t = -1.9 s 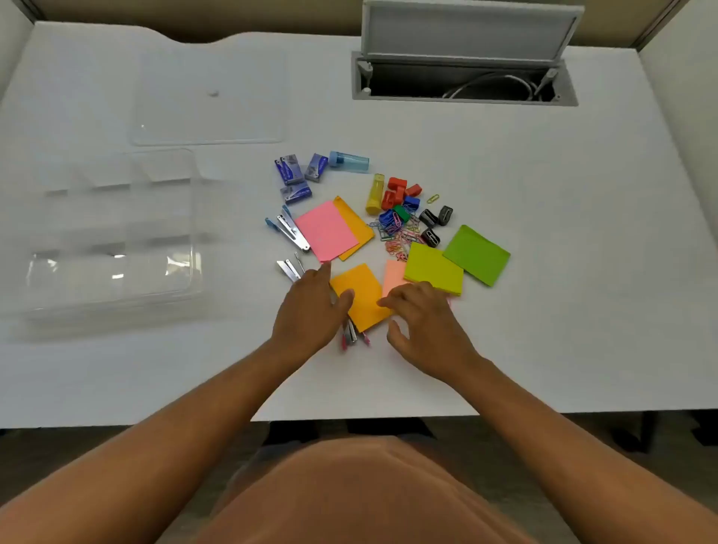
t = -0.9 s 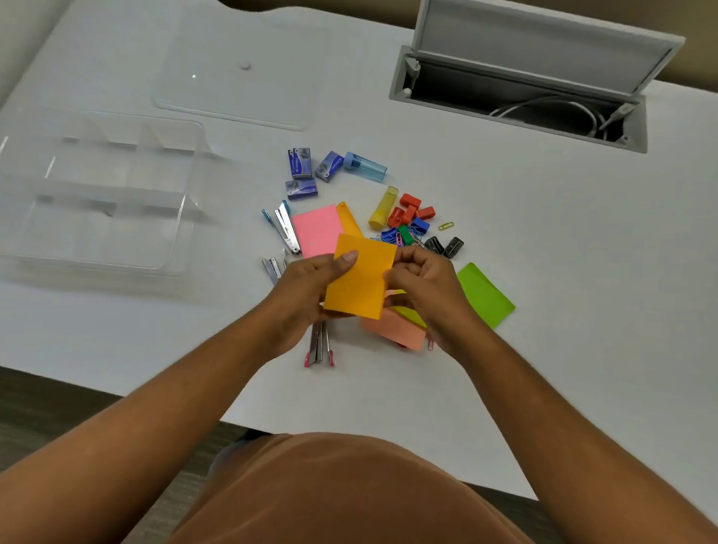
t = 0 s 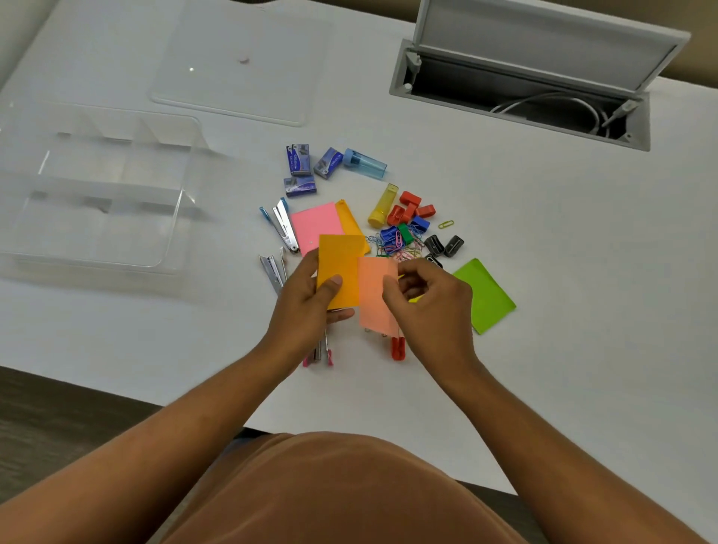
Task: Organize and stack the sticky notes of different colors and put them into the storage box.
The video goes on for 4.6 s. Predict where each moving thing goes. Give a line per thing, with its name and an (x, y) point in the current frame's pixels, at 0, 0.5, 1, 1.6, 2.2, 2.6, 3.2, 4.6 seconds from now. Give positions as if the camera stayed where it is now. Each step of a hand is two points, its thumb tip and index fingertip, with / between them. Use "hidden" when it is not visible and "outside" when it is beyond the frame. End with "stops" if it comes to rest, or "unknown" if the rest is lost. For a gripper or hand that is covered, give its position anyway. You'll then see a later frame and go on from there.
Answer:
orange sticky note pad: (340, 269) (325, 247) (320, 254) (345, 257) (330, 248) (339, 244) (326, 250) (222, 210)
peach sticky note pad: (379, 295) (344, 287) (349, 278) (370, 276) (339, 266) (351, 261) (339, 256) (210, 209)
yellow sticky note pad: (416, 298) (416, 298) (415, 288) (428, 250) (372, 261) (388, 277) (349, 260) hidden
green sticky note pad: (487, 295) (487, 295) (487, 295) (487, 295) (460, 285) (471, 299) (378, 276) (247, 232)
pink sticky note pad: (314, 224) (314, 224) (314, 224) (314, 224) (314, 224) (314, 224) (314, 224) (338, 195)
left hand: (336, 272)/(331, 243) (346, 283)/(339, 254) (353, 285)/(337, 254) (360, 279)/(356, 247) (354, 259)/(353, 243) (371, 272)/(351, 244) (361, 272)/(355, 246) (256, 239)/(249, 217)
right hand: (391, 277)/(393, 277) (377, 266)/(365, 265) (428, 320)/(424, 293) (433, 267)/(433, 242) (451, 284)/(457, 262) (472, 303)/(489, 292) (383, 269)/(394, 257) (370, 201)/(364, 198)

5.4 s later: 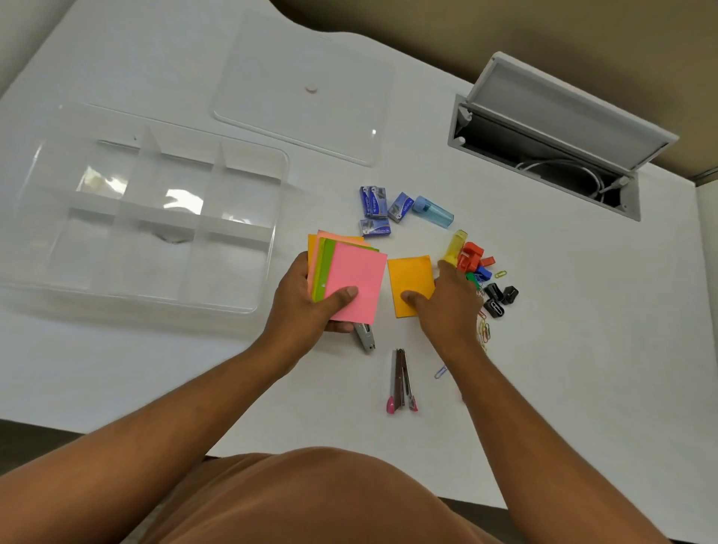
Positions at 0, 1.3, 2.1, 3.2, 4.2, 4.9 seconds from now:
pink sticky note pad: (356, 282) (337, 285) hidden hidden hidden hidden
orange sticky note pad: (411, 285) (362, 285) (173, 181) (138, 156) (189, 168) (202, 196)
left hand: (354, 287)/(333, 257) (355, 285)/(334, 258) (145, 171)/(198, 156) (111, 153)/(147, 137) (129, 127)/(126, 110) (150, 154)/(149, 141)
right hand: (404, 290)/(439, 264) (391, 270)/(383, 251) (139, 181)/(188, 94) (83, 215)/(111, 102) (170, 122)/(187, 114) (178, 154)/(197, 147)

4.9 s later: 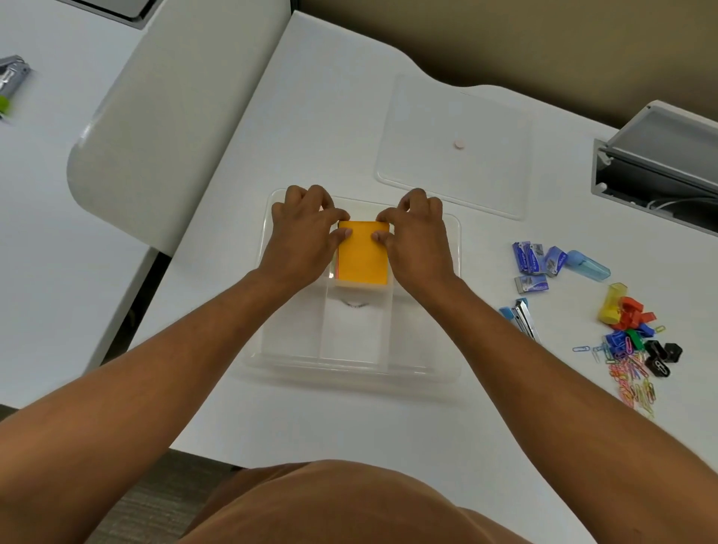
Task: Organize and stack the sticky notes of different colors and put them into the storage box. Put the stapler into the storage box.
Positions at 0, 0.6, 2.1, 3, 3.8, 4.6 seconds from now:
orange sticky note pad: (362, 252) (380, 231) (343, 250) stops
pink-tipped stapler: hidden hidden (600, 401) (518, 375) (424, 241) (401, 239)
grey stapler: (534, 388) (534, 388) (534, 388) (534, 374) (456, 251) (429, 252)
left hand: (348, 227)/(340, 213) (393, 252)/(400, 230) (582, 407)/(580, 421) (538, 393)/(533, 369) (423, 264)/(424, 232) (411, 264)/(411, 237)
right hand: (373, 227)/(382, 216) (418, 243)/(416, 219) (632, 394)/(636, 379) (525, 384)/(540, 362) (448, 252)/(457, 226) (427, 249)/(430, 240)

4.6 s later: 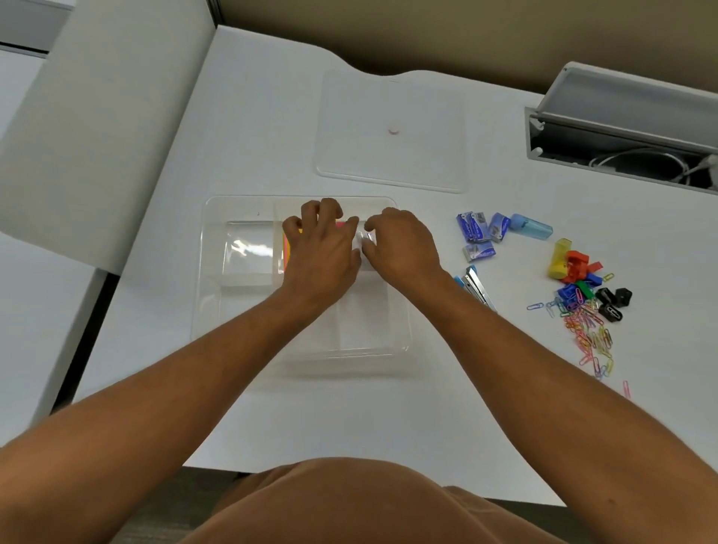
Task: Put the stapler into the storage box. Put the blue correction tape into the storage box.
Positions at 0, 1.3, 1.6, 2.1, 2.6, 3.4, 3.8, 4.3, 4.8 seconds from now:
pink-tipped stapler: (341, 225) hidden hidden hidden (341, 245) stops
blue-tipped stapler: (475, 287) (390, 233) (371, 233) (372, 227) (368, 234) stops
blue correction tape box: (478, 227) (478, 227) (478, 227) (478, 227) (479, 218) (439, 260) (362, 293) (351, 327) (359, 331)
blue correction tape box: (466, 227) (466, 227) (466, 227) (466, 227) (466, 227) (464, 221) (442, 227) (378, 301) (374, 312)
left hand: (352, 247)/(350, 222) (398, 242)/(394, 233) (374, 229)/(359, 207) (378, 233)/(361, 221) (454, 248)/(451, 231) (450, 252)/(430, 238) (376, 288)/(359, 273) (364, 320)/(351, 300) (394, 301)/(401, 290)
right hand: (366, 230)/(370, 222) (410, 273)/(413, 243) (385, 284)/(388, 248) (408, 276)/(405, 252) (478, 232)/(489, 222) (468, 227)/(469, 207) (439, 231)/(437, 213) (373, 309)/(372, 294) (458, 274)/(447, 257)

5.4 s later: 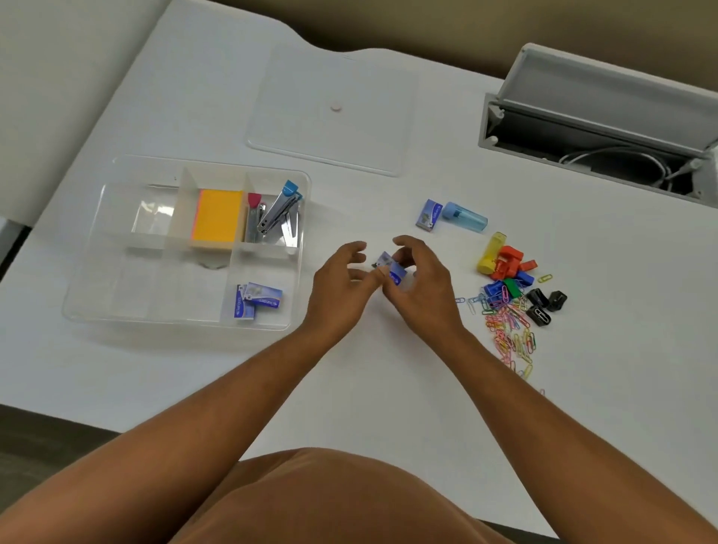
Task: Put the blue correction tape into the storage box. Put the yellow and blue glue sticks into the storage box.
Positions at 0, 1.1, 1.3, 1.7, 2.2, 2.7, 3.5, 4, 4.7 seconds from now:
blue correction tape box: (389, 268) (263, 280) (250, 303) (260, 310) stops
blue correction tape box: (430, 214) (357, 256) (316, 255) (275, 262) (267, 268) stops
yellow glue stick: (491, 254) (491, 254) (491, 254) (491, 254) (491, 254) (491, 254) (434, 256) (412, 263) (194, 259)
light blue glue stick: (464, 216) (464, 216) (464, 216) (464, 216) (464, 216) (464, 216) (476, 216) (384, 229) (230, 251)
left hand: (383, 264)/(367, 246) (267, 267)/(255, 261) (267, 300)/(260, 289) (232, 289)/(228, 281) (344, 290)/(344, 287) (460, 304)/(460, 302) (465, 258)/(450, 235) (440, 265)/(416, 238) (187, 252)/(177, 225)
right hand: (379, 276)/(394, 242) (346, 259)/(356, 242) (300, 267)/(311, 242) (263, 285)/(262, 276) (359, 293)/(358, 288) (495, 270)/(514, 237) (485, 221)/(481, 236) (459, 241)/(442, 210) (200, 267)/(216, 225)

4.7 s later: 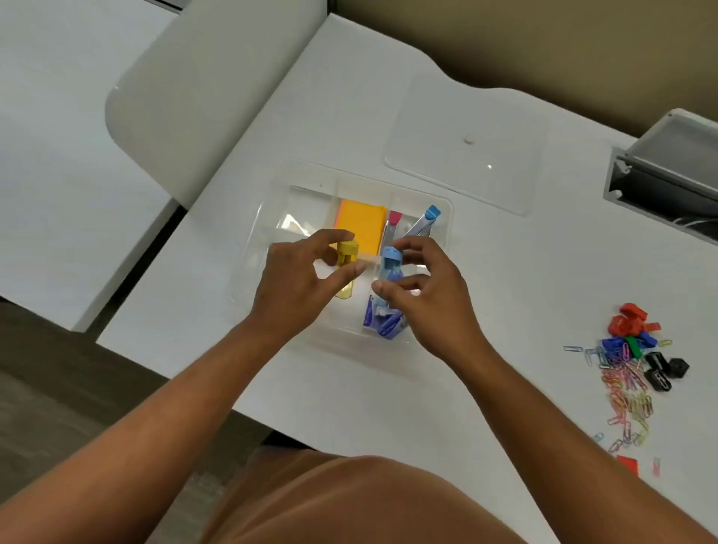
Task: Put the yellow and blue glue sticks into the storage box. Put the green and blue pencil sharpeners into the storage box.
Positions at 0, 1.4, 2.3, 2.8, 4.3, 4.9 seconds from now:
yellow glue stick: (347, 267) (322, 288) stops
light blue glue stick: (389, 267) (340, 299) stops
green pencil sharpener: hidden hidden (654, 353) (662, 366) (548, 344) (285, 284)
blue pencil sharpener: (645, 340) (645, 340) (645, 340) (645, 340) (553, 348) (352, 311)
left hand: (363, 264)/(350, 235) (470, 329)/(473, 296) (611, 372)/(609, 345) (655, 349)/(652, 349) (550, 346)/(538, 329) (302, 286)/(290, 271)
right hand: (373, 279)/(394, 243) (484, 320)/(489, 302) (642, 347)/(645, 338) (649, 365)/(648, 352) (555, 355)/(561, 336) (351, 318)/(350, 296)

